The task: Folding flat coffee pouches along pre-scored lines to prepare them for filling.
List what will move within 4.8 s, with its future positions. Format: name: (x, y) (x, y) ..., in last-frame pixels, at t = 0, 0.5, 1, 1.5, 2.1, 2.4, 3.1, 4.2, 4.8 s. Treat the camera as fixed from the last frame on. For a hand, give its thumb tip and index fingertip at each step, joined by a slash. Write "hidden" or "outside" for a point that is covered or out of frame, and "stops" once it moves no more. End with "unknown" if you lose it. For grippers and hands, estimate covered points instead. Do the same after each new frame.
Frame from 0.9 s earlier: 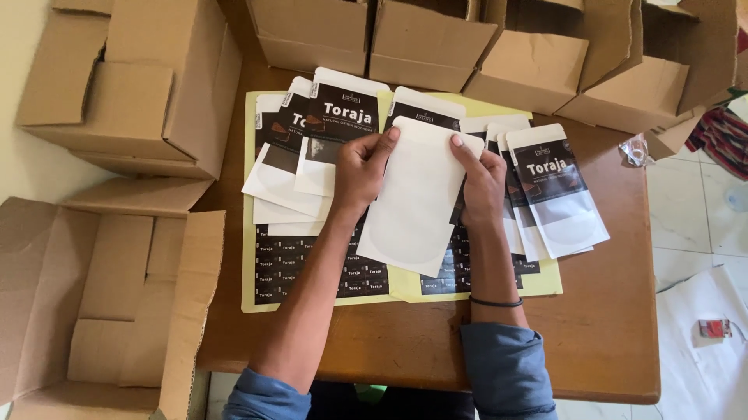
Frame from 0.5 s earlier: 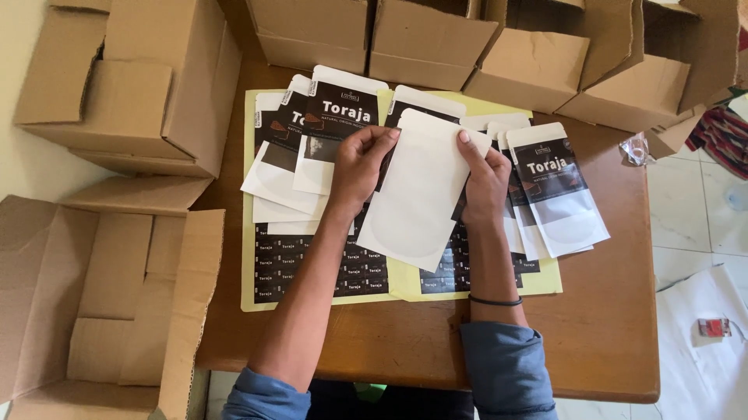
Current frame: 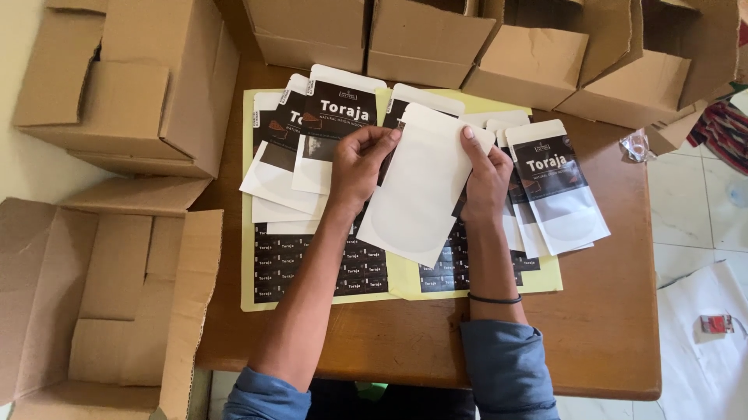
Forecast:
white-backed coffee pouch: (422, 186) (423, 181) (423, 179) (422, 178) (423, 178) (422, 178) (428, 175) (410, 177) (388, 210)
left hand: (399, 132)/(398, 136) (401, 134)/(398, 135) (403, 135)/(400, 137) (401, 134)/(400, 136) (401, 135)/(399, 137) (401, 134)/(399, 137) (403, 137)/(401, 142) (403, 130)/(385, 136) (400, 152)/(384, 155)
right hand: (461, 131)/(456, 146) (468, 131)/(462, 147) (475, 130)/(467, 146) (477, 129)/(467, 145) (477, 126)/(466, 142) (475, 126)/(464, 141) (481, 127)/(473, 140) (454, 155)/(455, 142) (444, 162)/(442, 163)

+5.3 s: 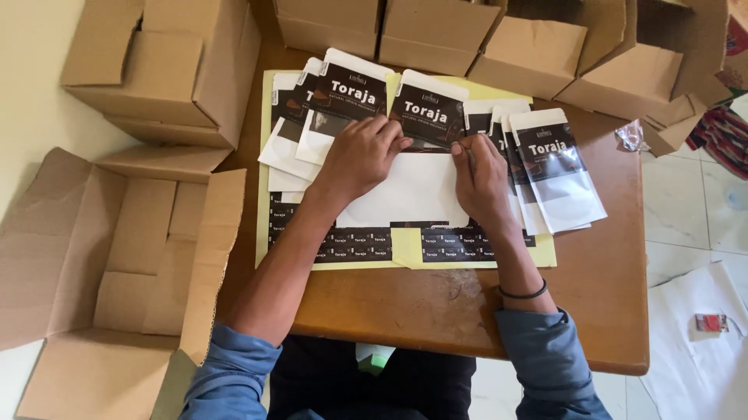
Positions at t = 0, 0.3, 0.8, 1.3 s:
right hand: (458, 145)/(457, 153) (462, 145)/(460, 153) (480, 141)/(465, 150) (475, 138)/(471, 164)

